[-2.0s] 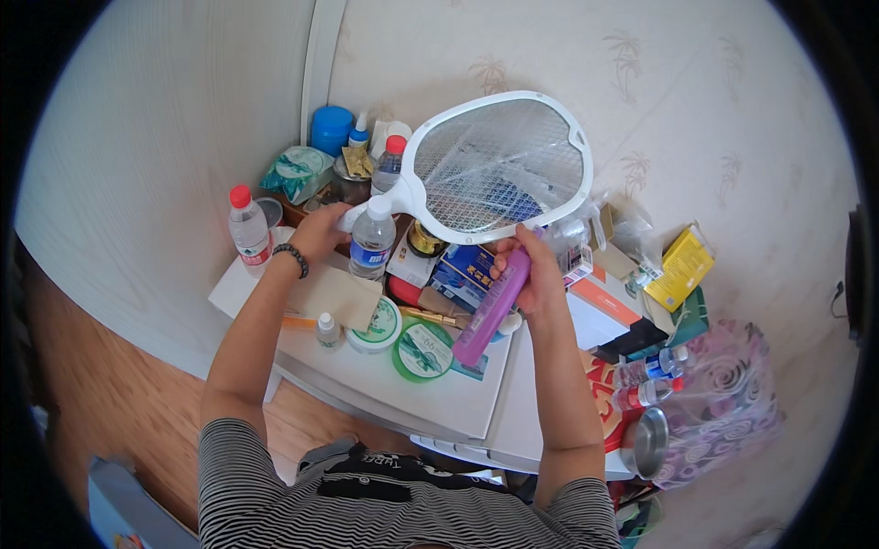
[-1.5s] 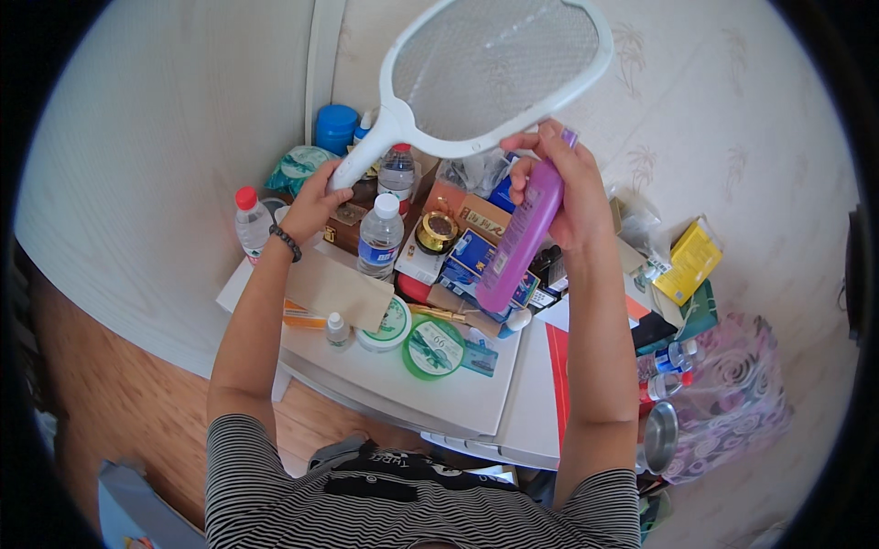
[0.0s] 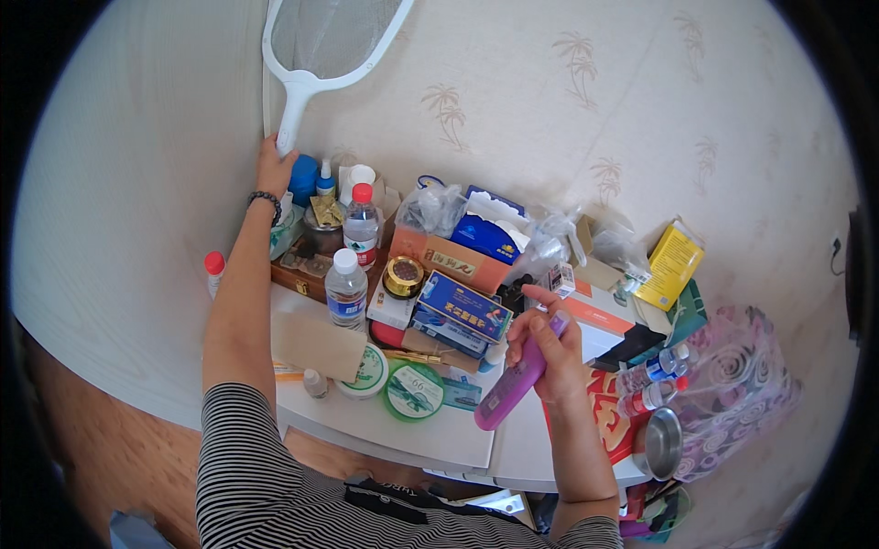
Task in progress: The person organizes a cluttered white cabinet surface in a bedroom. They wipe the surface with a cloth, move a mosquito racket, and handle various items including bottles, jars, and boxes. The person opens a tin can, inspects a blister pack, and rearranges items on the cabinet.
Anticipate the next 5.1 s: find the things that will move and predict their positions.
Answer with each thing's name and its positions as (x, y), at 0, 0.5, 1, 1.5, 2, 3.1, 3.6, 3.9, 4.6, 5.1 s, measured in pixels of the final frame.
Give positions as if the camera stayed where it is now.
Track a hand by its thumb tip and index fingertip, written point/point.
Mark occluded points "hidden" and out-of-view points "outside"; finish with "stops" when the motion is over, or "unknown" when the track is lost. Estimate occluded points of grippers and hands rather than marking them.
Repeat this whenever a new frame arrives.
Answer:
white electric mosquito racket: (313, 52) (318, 53) (323, 58) (495, 159) (495, 159) (495, 159) (495, 159) (495, 159) (479, 123) (375, 52)
purple spray bottle: (519, 376) (514, 383) (494, 385) (479, 377) (274, 273) stops
left hand: (293, 148)/(280, 135) (295, 145)/(284, 134) (305, 158)/(293, 143) (300, 169)/(290, 136) (234, 352)/(223, 335) (243, 330)/(219, 308) (275, 330)/(265, 302) (400, 330)/(405, 307) (264, 242)/(263, 219) (319, 143)/(319, 124)
right hand: (533, 316)/(528, 290) (530, 323)/(524, 298) (508, 324)/(501, 298) (506, 314)/(492, 311) (248, 264)/(255, 249) (252, 266)/(266, 220) (484, 377)/(490, 350) (586, 275)/(593, 253) (614, 120)/(610, 118) outside

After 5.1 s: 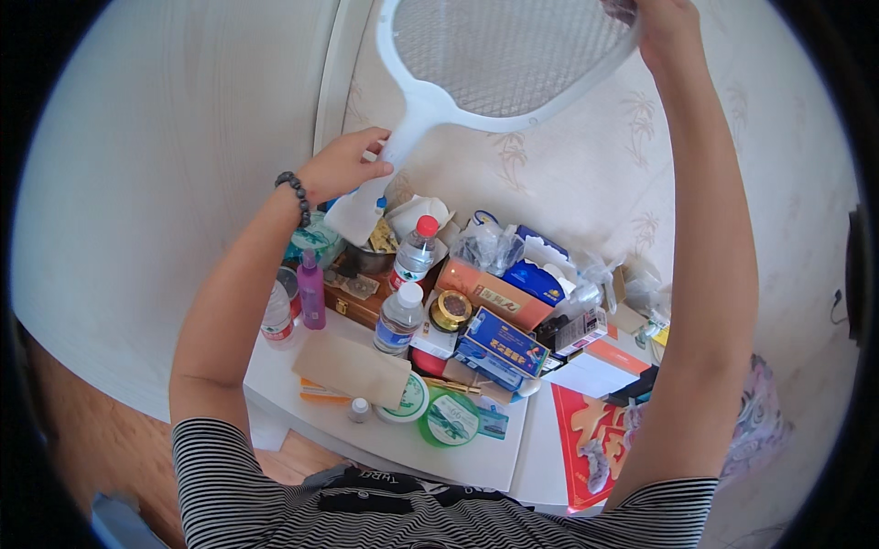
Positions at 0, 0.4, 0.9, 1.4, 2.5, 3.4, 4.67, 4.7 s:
white electric mosquito racket: (450, 80) (405, 75) (348, 76) (361, 80) (364, 95) (402, 88) (382, 97) (382, 97)
gold foil blister pack: (382, 237) (382, 237) (382, 237) (382, 237) (382, 235) (427, 197) (521, 356) (520, 360)
left hand: (385, 166)/(384, 144) (382, 163)/(382, 142) (333, 155)/(333, 131) (338, 157)/(331, 146) (341, 156)/(334, 146) (393, 153)/(383, 145) (508, 380)/(498, 345) (510, 382)/(502, 351)
right hand: outside outside (420, 154)/(427, 159) (397, 213)/(396, 212) (396, 230)/(400, 228) (445, 191)/(451, 194) (521, 354)/(525, 352) (520, 356)/(525, 354)

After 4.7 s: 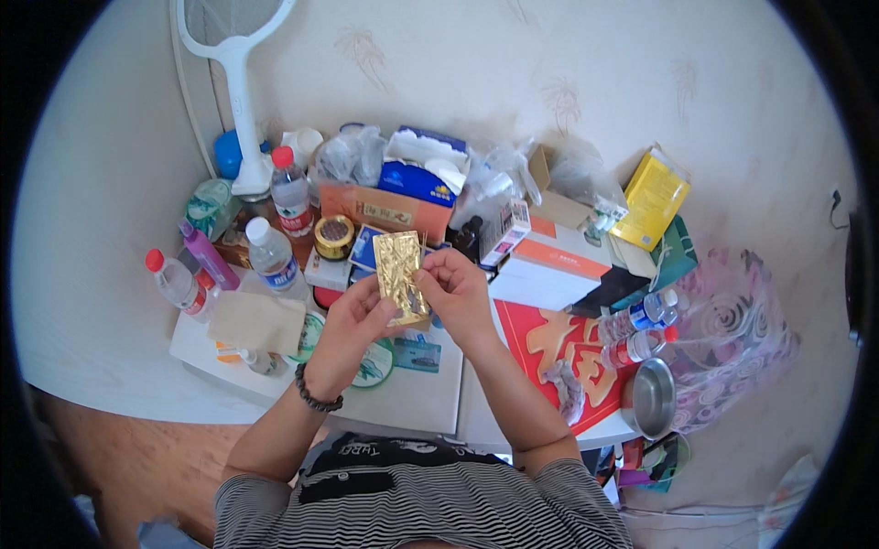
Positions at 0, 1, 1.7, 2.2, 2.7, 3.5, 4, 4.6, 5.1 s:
gold foil blister pack: (401, 277) (442, 318) (435, 316) (435, 310) (439, 311) (442, 315) stops
thin metal pick: hidden hidden (469, 318) (458, 348) (463, 349) hidden hidden hidden (476, 352)
left hand: (395, 306)/(390, 270) (436, 331)/(444, 323) (435, 329)/(439, 311) (432, 326)/(438, 304) (431, 327)/(443, 309) (438, 332)/(447, 313) (440, 340)/(449, 320) stops
right hand: (416, 273)/(421, 270) (467, 300)/(469, 300) (492, 308)/(496, 308) (461, 365)/(469, 363) (466, 369)/(473, 364) (467, 366)/(473, 365) (467, 375)/(471, 372) (471, 375)/(477, 372) (481, 362)/(488, 360)

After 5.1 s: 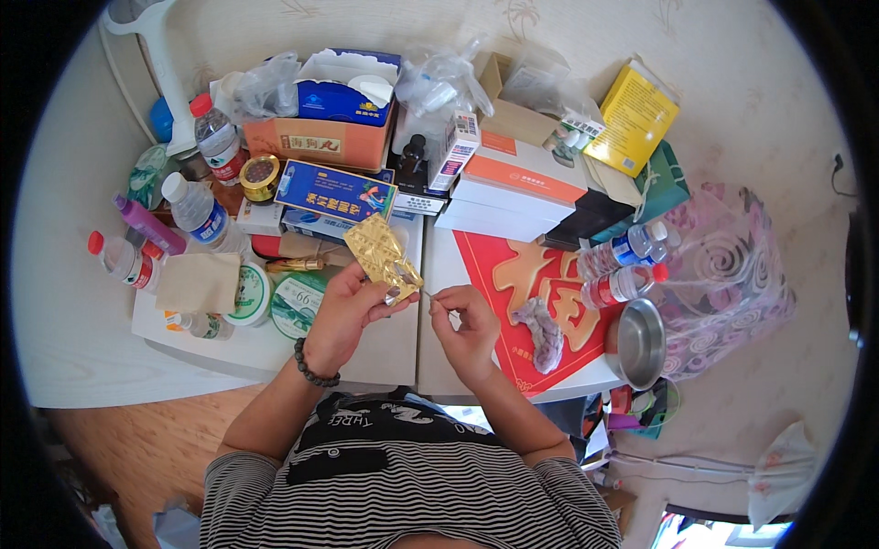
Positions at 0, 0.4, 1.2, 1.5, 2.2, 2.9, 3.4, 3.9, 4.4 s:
gold foil blister pack: (382, 257) (387, 262) (382, 275) (384, 278) (389, 279) (374, 265) (360, 264) (365, 268) (376, 274)
thin metal pick: (427, 294) (428, 286) (424, 296) (427, 296) (411, 287) (406, 314) (403, 328) hidden hidden
left hand: (388, 278)/(398, 261) (394, 285)/(401, 264) (401, 311)/(404, 270) (403, 314)/(406, 269) (407, 321)/(412, 277) (393, 297)/(392, 252) (379, 295)/(377, 249) (382, 301)/(383, 253) (393, 311)/(394, 261)
right hand: (434, 305)/(441, 303) (439, 299)/(441, 291) (435, 306)/(435, 298) (435, 306)/(434, 297) (419, 296)/(422, 290) (424, 295)/(427, 280) (412, 338)/(420, 333) (459, 295)/(460, 276) (449, 283)/(452, 274)

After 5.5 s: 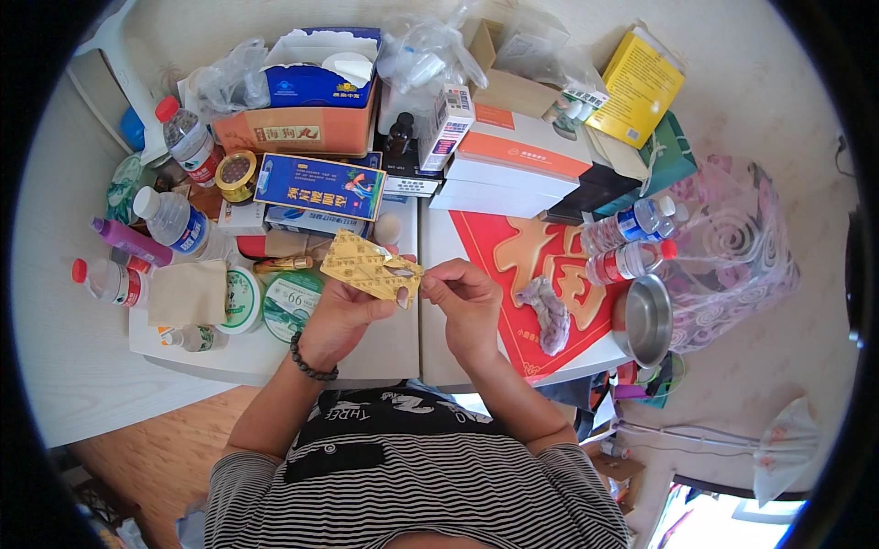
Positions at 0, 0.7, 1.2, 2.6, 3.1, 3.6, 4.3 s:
gold foil blister pack: (371, 269) (374, 271) (369, 271) (306, 273) (305, 274) (224, 316) (143, 331)
left hand: (393, 306)/(390, 247) (396, 309)/(391, 251) (391, 311)/(390, 252) (333, 311)/(328, 248) (330, 310)/(324, 252) (237, 358)/(243, 300) (141, 345)/(134, 336)
right hand: (425, 280)/(428, 276) (422, 282)/(422, 270) (418, 284)/(414, 257) (360, 290)/(348, 257) (343, 279)/(336, 266) (362, 266)/(353, 255) (366, 291)/(355, 285)

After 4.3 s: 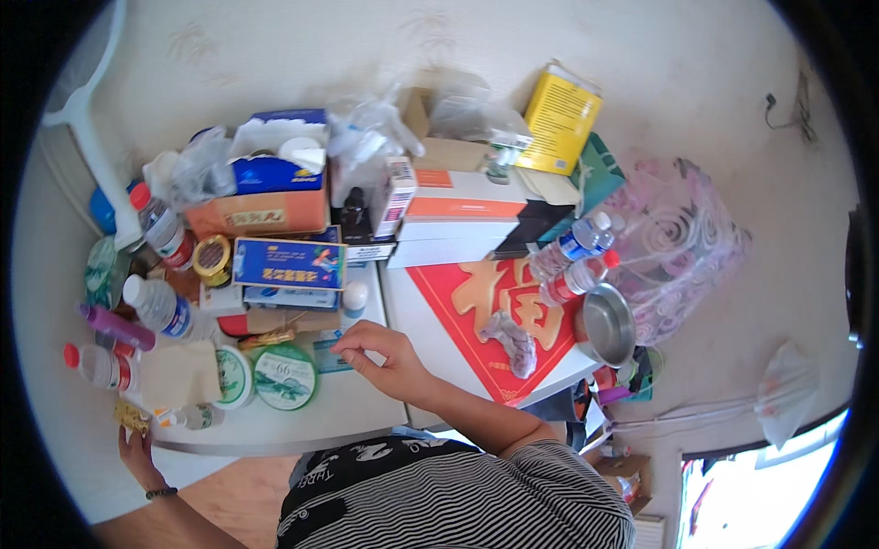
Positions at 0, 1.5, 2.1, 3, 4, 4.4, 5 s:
small clear bottle with white cap: hidden hidden (422, 308) (388, 342) (269, 408) (223, 456) (260, 427)
small clear bottle with white cap: hidden hidden hidden (403, 331) (282, 402) (233, 450) (269, 420)
small glass bottle with beige cap: hidden (487, 160) (487, 160) (429, 303) (301, 391) (260, 447) (281, 414)
left hand: (133, 429)/(124, 420) (377, 378)/(386, 370) (440, 322)/(441, 300) (417, 355)/(413, 320) (300, 430)/(295, 387) (240, 458)/(239, 439) (277, 431)/(268, 413)
right hand: (347, 354)/(336, 350) (511, 163)/(515, 152) (444, 288)/(439, 273) (439, 303)/(431, 274) (307, 400)/(289, 373) (271, 450)/(254, 434) (287, 418)/(275, 402)

